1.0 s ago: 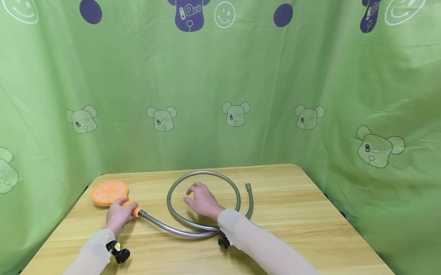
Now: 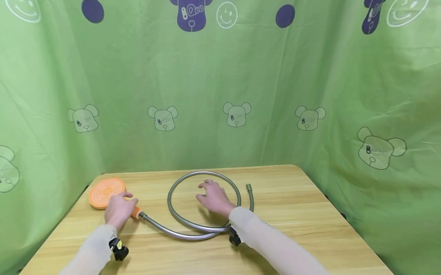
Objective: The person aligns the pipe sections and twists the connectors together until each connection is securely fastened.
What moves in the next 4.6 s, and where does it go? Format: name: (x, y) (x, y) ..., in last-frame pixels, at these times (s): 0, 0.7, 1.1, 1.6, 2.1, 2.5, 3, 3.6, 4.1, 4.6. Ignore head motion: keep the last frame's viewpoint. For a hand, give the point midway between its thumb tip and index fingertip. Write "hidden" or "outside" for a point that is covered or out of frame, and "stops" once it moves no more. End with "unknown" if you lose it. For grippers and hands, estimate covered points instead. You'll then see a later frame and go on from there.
left hand: (147, 197) (168, 187) (177, 183) (184, 184) (187, 186) (187, 186) (188, 186) (196, 189) (205, 189) (209, 191)
right hand: (209, 190) (224, 185) (232, 185) (243, 186) (256, 187) (259, 192) (259, 195) (260, 195) (261, 194) (260, 189)

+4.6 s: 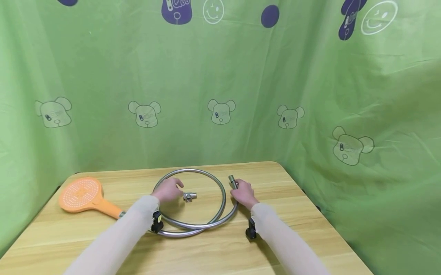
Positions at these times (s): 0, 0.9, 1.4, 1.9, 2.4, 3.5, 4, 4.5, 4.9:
small chrome valve connector: (189, 196) (190, 196) (191, 196) (190, 195) (190, 196) (189, 187) (188, 183) (187, 180) (187, 179)
left hand: (195, 189) (202, 196) (203, 196) (202, 196) (202, 198) (202, 189) (201, 184) (201, 180) (199, 179)
right hand: (244, 186) (242, 185) (242, 184) (243, 182) (243, 181) (237, 174) (230, 174) (223, 172) (217, 173)

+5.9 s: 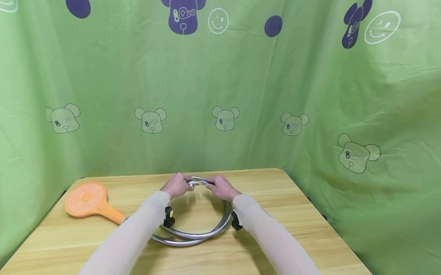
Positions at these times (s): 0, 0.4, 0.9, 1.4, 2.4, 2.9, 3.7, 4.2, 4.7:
coiled metal shower hose: (188, 236) (188, 236) (188, 241) (188, 243) stops

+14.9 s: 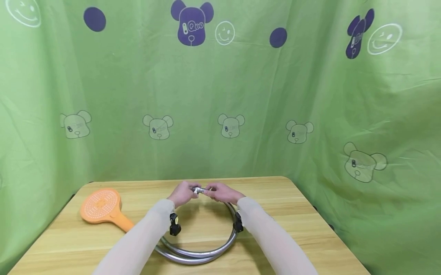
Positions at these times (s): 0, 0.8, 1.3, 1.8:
small chrome valve connector: (197, 190) (206, 183) (215, 181) (221, 183)
left hand: (211, 191) (211, 182) (210, 187) (206, 190)
right hand: (215, 193) (224, 189) (231, 190) (237, 191)

